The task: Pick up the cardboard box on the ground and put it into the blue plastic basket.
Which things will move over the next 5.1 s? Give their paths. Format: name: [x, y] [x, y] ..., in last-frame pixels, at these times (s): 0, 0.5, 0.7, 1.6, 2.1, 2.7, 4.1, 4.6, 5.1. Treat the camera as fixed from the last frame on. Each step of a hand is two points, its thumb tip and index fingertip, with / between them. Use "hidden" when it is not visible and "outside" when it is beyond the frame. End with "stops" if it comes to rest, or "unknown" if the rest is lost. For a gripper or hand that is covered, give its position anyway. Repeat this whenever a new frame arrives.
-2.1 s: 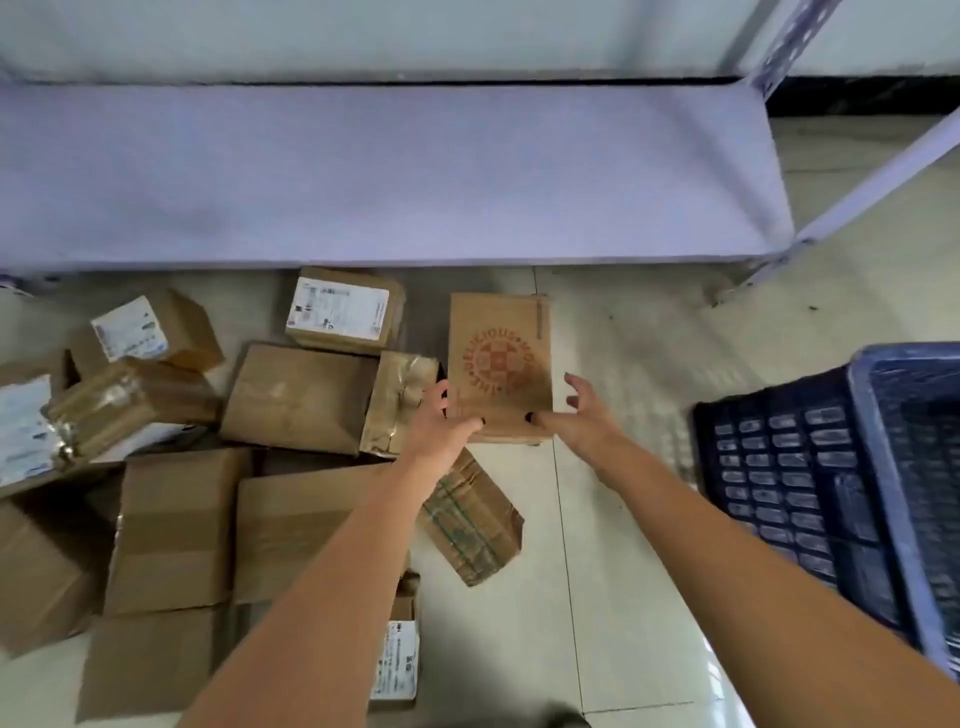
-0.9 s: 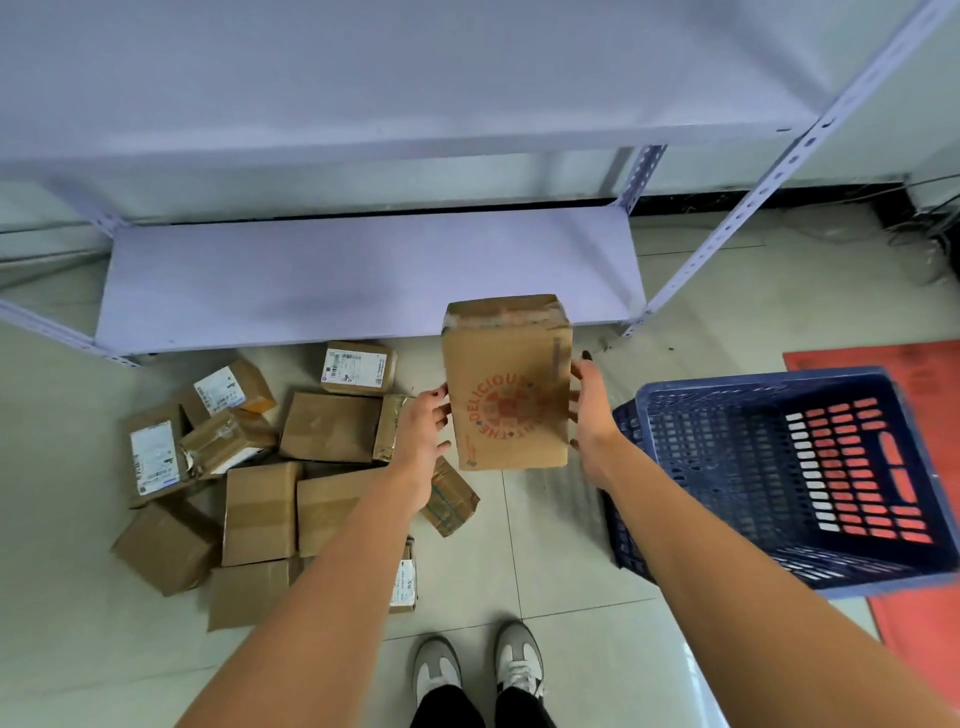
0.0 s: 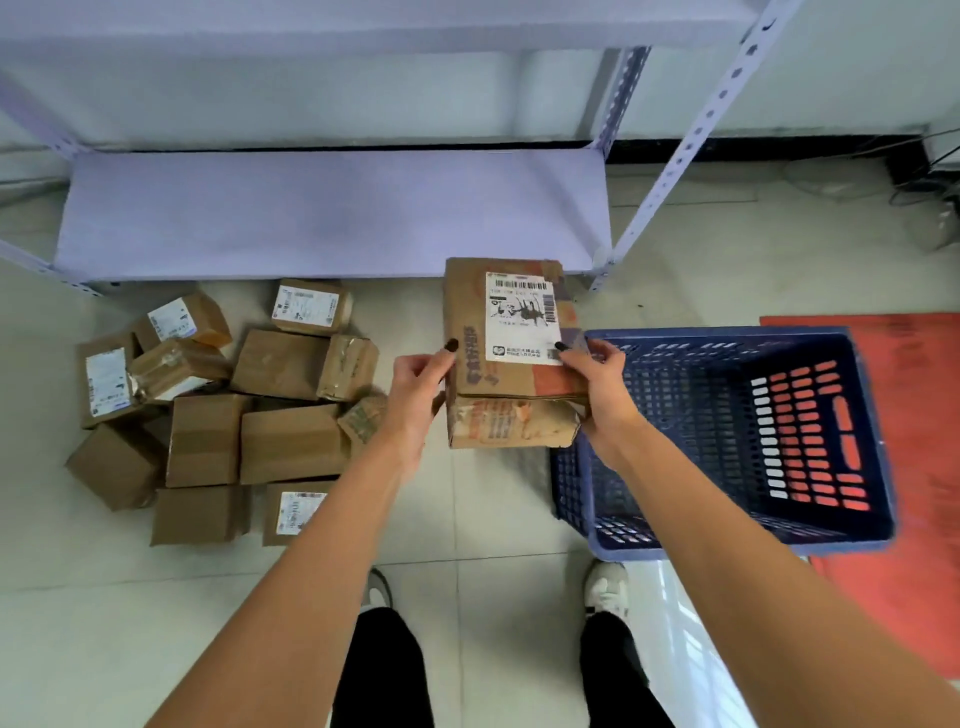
cardboard box with red round logo: [511, 350] [693, 415] [680, 424] [606, 413] [619, 406] stops
SIBIONICS cardboard box marked 134: [294, 443] [294, 443] [294, 443] [294, 443] [294, 443] [294, 443] [299, 447] [262, 411] [476, 363]
left hand: [452, 352]/[450, 360] [663, 459]/[644, 405] [650, 455]/[636, 411] [603, 428]/[572, 407] [629, 425]/[595, 405] [438, 378]/[411, 354] [245, 442]/[226, 434] [115, 398]/[112, 359] [325, 327]/[313, 342]
right hand: [554, 348]/[576, 345] [726, 460]/[736, 410] [704, 453]/[716, 417] [617, 439]/[639, 408] [644, 432]/[664, 400] [472, 384]/[500, 339] [296, 445]/[336, 425] [285, 353]/[327, 360] [605, 296]/[622, 337]

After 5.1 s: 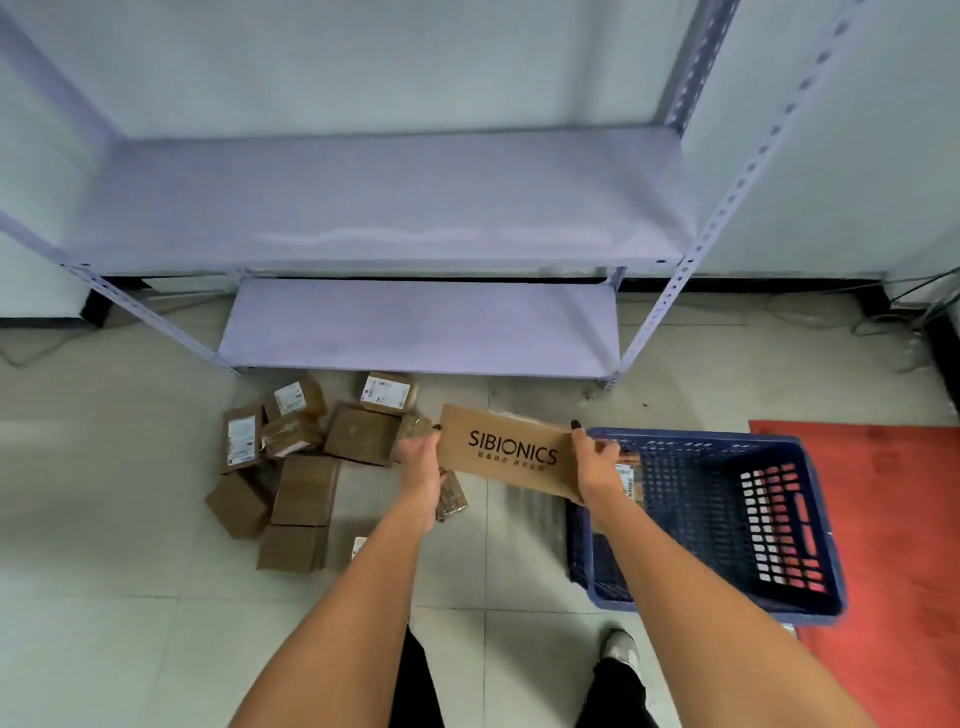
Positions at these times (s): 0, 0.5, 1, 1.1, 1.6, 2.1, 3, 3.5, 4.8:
SIBIONICS cardboard box marked 134: [510, 452] [661, 462] [729, 496] [716, 492] [656, 521] [624, 499] [619, 492] stops
left hand: [441, 434]/[434, 440] [648, 474]/[594, 448] [723, 436]/[709, 392] [720, 422]/[682, 379] [654, 504]/[621, 468] [632, 505]/[597, 472] [612, 511]/[604, 480] [622, 499]/[611, 479] [259, 512]/[258, 494]
right hand: [577, 425]/[593, 443] [762, 483]/[756, 443] [803, 518]/[779, 506] [782, 521]/[769, 511] [691, 534]/[690, 516] [649, 511]/[654, 487] [643, 511]/[654, 487] [643, 513]/[655, 486] [294, 531]/[319, 504]

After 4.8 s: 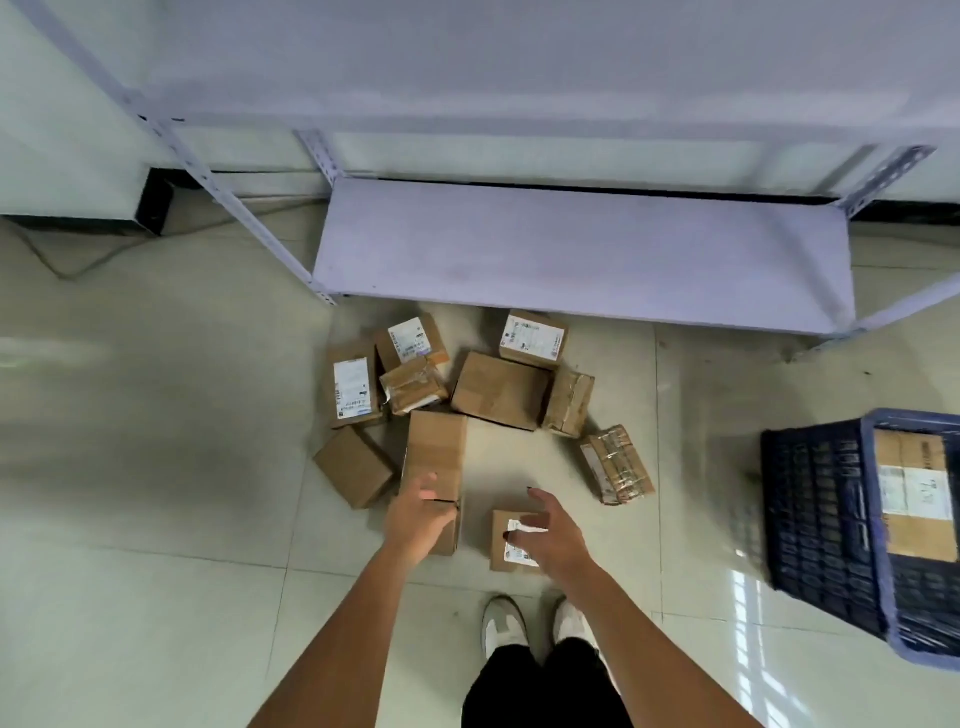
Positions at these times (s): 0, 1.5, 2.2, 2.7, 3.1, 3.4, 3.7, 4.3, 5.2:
cardboard box with blue-marked white label: [435, 455] [644, 484] outside outside outside outside outside [958, 494] outside
left hand: [456, 510]/[440, 478] [631, 487]/[610, 448] outside outside outside outside outside/[950, 518] outside/[948, 505] [940, 596]/[851, 528]
right hand: [510, 541]/[526, 498] [702, 465]/[696, 473] outside outside outside outside outside outside outside

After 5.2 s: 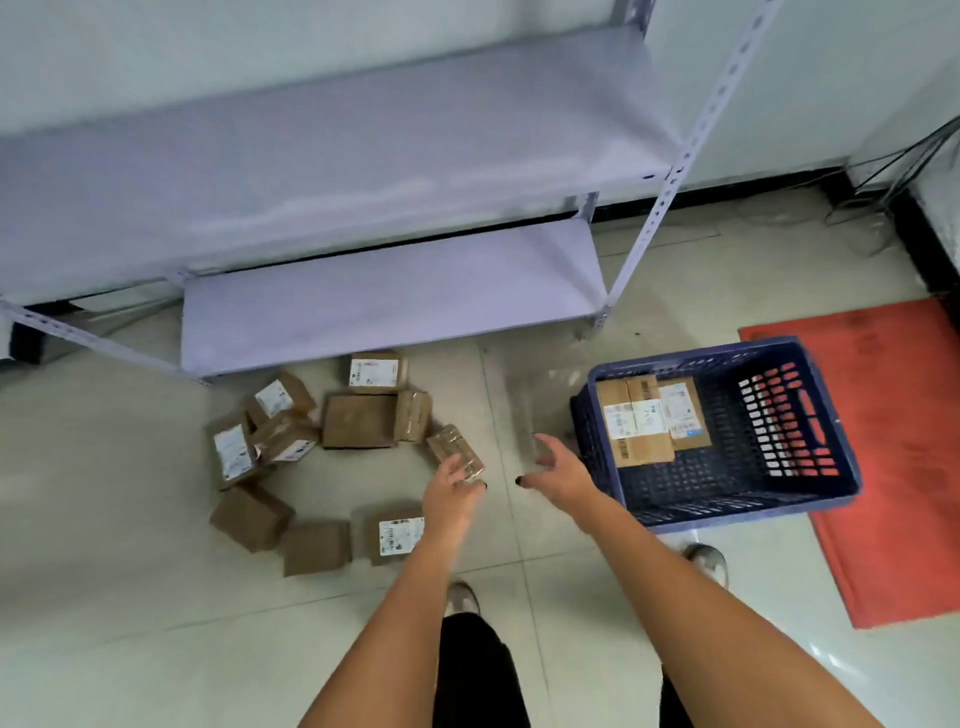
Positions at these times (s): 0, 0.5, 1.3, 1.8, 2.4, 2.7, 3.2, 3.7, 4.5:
taped cardboard box with black-scribbled label: [285, 438] [285, 438] [285, 438] [285, 438] [275, 468] [301, 470] [484, 466] [628, 438] [797, 434]
left hand: [488, 486]/[464, 460] [294, 510]/[272, 470] [158, 535]/[159, 516] [268, 474]/[259, 463] [232, 466]/[237, 463] [259, 476]/[258, 449] [475, 491]/[446, 458] [632, 458]/[594, 420] [821, 425]/[783, 409]
right hand: [516, 482]/[532, 437] [362, 506]/[388, 439] [227, 532]/[258, 496] [293, 474]/[317, 449] [271, 461]/[277, 443] [292, 477]/[314, 441] [517, 474]/[523, 440] [674, 426]/[679, 380] [874, 428]/[882, 414]

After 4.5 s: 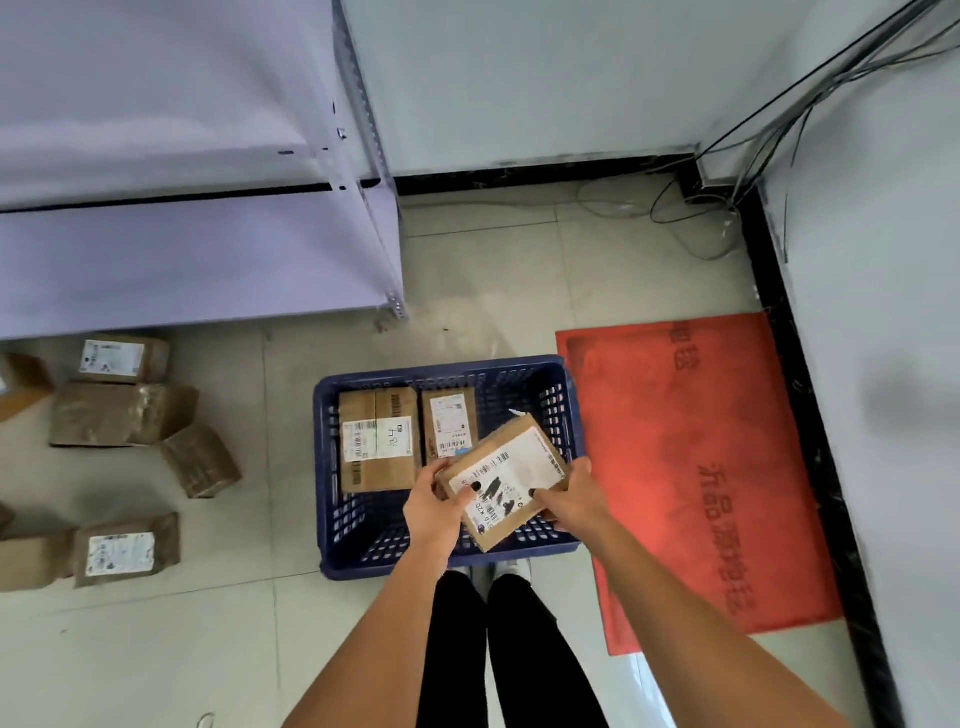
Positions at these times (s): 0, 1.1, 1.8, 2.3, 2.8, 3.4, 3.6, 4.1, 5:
taped cardboard box with black-scribbled label: [502, 480] [521, 497] [539, 492] stops
small cardboard box with green-striped tape: [199, 459] [199, 459] [199, 459] [199, 459] [199, 459] [194, 446] [177, 453] [117, 479] [413, 504]
left hand: [473, 490]/[451, 463] [500, 505]/[487, 487] [440, 481]/[440, 457] [167, 513]/[181, 491] [61, 535]/[74, 512] [174, 467]/[186, 452] [145, 472]/[156, 453] [66, 496]/[82, 474] [375, 511]/[368, 461]
right hand: [535, 495]/[561, 475] [529, 508]/[547, 502] [466, 492]/[467, 477] [229, 520]/[243, 496] [101, 531]/[123, 507] [181, 467]/[207, 444] [144, 473]/[189, 451] [80, 488]/[129, 455] [415, 516]/[449, 505]

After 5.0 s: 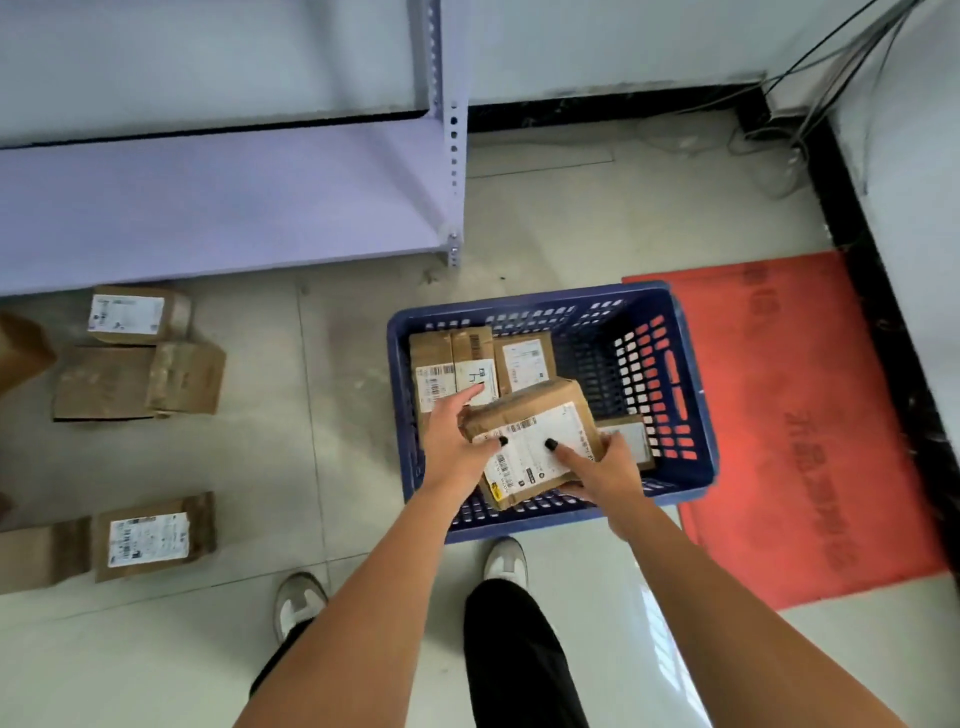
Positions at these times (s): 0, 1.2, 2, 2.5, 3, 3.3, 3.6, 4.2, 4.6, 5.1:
small cardboard box with green-striped tape: [534, 443] [544, 465] [535, 462] [541, 461] [541, 461] [541, 461] hidden hidden hidden hidden
left hand: [504, 445]/[487, 387] [516, 461]/[510, 459] [509, 465]/[498, 458] [477, 476]/[453, 451] [230, 543]/[215, 510] [54, 586]/[52, 550] outside outside outside outside
right hand: [548, 451]/[580, 440] [575, 461]/[583, 468] [575, 462]/[583, 458] [483, 471]/[492, 437] [254, 542]/[296, 485] [86, 581]/[146, 522] [20, 585]/[82, 530] outside/[23, 550] outside outside/[52, 526]

